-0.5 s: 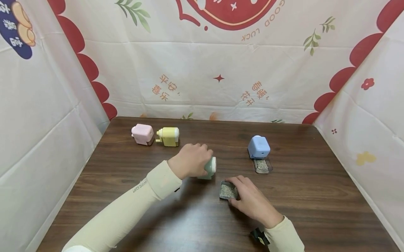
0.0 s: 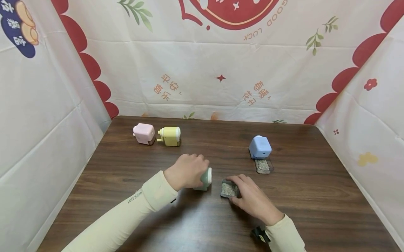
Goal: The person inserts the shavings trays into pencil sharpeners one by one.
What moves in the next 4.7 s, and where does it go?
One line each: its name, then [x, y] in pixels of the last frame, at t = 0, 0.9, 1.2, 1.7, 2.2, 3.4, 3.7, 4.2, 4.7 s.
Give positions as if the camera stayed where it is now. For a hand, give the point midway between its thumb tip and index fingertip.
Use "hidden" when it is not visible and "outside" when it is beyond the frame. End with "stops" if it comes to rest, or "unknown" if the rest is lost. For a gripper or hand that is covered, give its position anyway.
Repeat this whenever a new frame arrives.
green pencil sharpener: [204, 179] [207, 182] [208, 182] [208, 181] [208, 182] [207, 182] [208, 182] [208, 181] [207, 172]
clear shavings tray: [229, 190] [219, 185] [218, 183] [215, 185] [215, 185] hidden hidden hidden hidden
right hand: [235, 188] [225, 183] [220, 183] [215, 182] [217, 181] [221, 189] [220, 189] [232, 188] [237, 188]

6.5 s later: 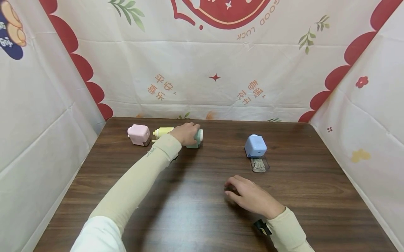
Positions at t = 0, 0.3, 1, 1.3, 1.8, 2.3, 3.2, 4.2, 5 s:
clear shavings tray: [259, 165] [259, 165] [259, 165] [259, 165] [259, 165] [259, 165] [258, 164] [253, 182] [248, 197]
left hand: [206, 135] [211, 129] [212, 137] [209, 153] [208, 167] [206, 170] [202, 169] [204, 169] [219, 167]
right hand: [232, 190] [233, 188] [239, 184] [241, 183] [246, 181] [266, 167] [264, 167] [261, 180] [255, 196]

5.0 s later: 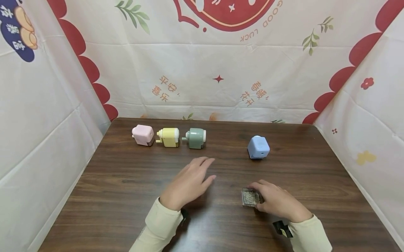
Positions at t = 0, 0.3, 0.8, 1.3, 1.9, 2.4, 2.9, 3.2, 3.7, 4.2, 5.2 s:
blue pencil sharpener: [258, 148] [258, 148] [258, 148] [258, 148] [259, 149] [251, 156] [238, 169] [222, 175] [214, 186] [211, 189] [212, 189]
clear shavings tray: [251, 197] [251, 198] [251, 198] [251, 198] [250, 198] [251, 198] [251, 198] [250, 198] [251, 197] [250, 197] [225, 190]
left hand: [221, 167] [241, 160] [267, 144] [269, 144] [267, 148] [262, 153] [250, 165] [233, 172] [220, 187] [218, 189] [219, 190]
right hand: [258, 197] [258, 197] [258, 196] [258, 198] [259, 197] [259, 197] [259, 198] [259, 197] [258, 197] [258, 197] [234, 190]

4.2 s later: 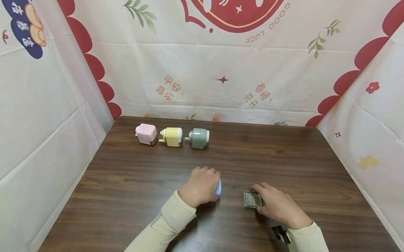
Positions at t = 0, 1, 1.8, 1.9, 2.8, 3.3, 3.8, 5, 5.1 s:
clear shavings tray: [253, 199] [228, 191] [223, 193] [223, 193] [223, 194] [223, 194] hidden hidden hidden
right hand: [260, 198] [236, 191] [225, 192] [225, 191] [240, 195] [233, 197] [229, 196] [239, 195] [243, 195]

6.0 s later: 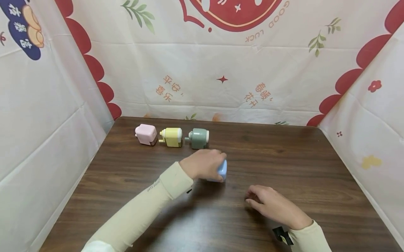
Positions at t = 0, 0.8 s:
blue pencil sharpener: [219, 170] [229, 140]
left hand: [229, 172] [239, 141]

